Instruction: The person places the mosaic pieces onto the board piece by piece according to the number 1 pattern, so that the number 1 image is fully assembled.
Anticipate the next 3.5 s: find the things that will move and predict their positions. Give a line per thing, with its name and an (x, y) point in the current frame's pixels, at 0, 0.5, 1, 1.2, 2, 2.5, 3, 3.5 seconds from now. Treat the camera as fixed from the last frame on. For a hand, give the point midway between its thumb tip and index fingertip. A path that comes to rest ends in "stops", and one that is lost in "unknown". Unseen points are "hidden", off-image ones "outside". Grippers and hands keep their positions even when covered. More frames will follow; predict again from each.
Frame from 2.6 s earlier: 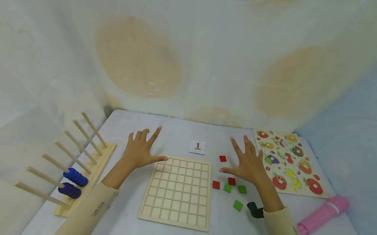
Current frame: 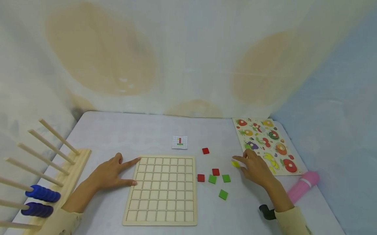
yellow square tile: (236, 164) (237, 165) (241, 166) (241, 167) (241, 167) (242, 167) (238, 164) (218, 164)
right hand: (237, 164) (238, 166) (242, 165) (241, 166) (245, 166) (244, 168) (240, 166) (220, 165)

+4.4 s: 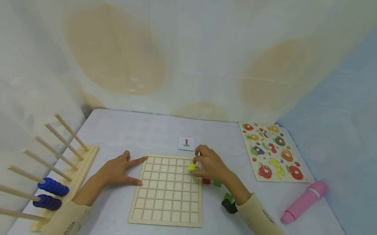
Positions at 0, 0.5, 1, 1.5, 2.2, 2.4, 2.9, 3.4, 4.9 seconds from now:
yellow square tile: (192, 167) (174, 168) (165, 168) stops
right hand: (195, 168) (177, 169) (168, 168) (167, 168) (169, 168) (179, 167) (206, 172) (220, 174) (221, 175)

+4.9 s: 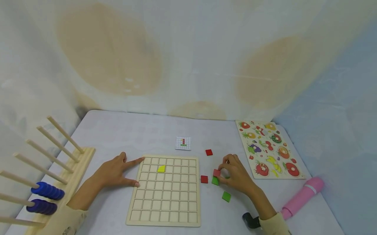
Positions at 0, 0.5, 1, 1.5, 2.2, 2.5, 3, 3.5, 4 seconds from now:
red square tile: (217, 173) (207, 171) (197, 168) (187, 170) (175, 169) (170, 169) stops
right hand: (219, 174) (209, 172) (198, 170) (189, 171) (177, 169) (173, 169) (172, 169) (181, 164) (201, 160)

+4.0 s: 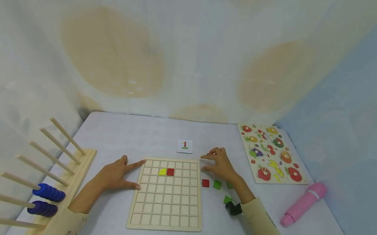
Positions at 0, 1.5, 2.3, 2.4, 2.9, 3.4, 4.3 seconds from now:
red square tile: hidden (213, 158) (198, 166) (195, 168) (179, 175) (172, 179) (169, 179)
right hand: (202, 163) (212, 159) (198, 166) (194, 168) (179, 175) (171, 179) (168, 179)

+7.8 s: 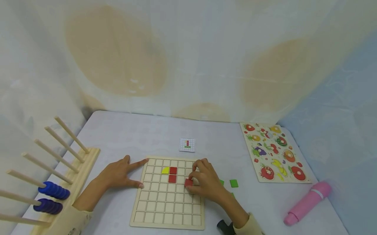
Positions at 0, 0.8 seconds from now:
red square tile: (188, 183) (174, 186)
right hand: (188, 184) (174, 187)

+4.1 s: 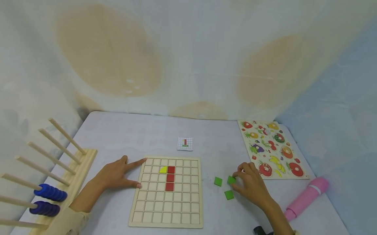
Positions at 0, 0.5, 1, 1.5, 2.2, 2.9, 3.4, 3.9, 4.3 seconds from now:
green square tile: (231, 180) (221, 180) (208, 185) (187, 189) (164, 195) (160, 196) stops
right hand: (232, 182) (222, 182) (209, 185) (188, 190) (168, 195) (162, 197) (183, 186) (210, 182) (219, 183)

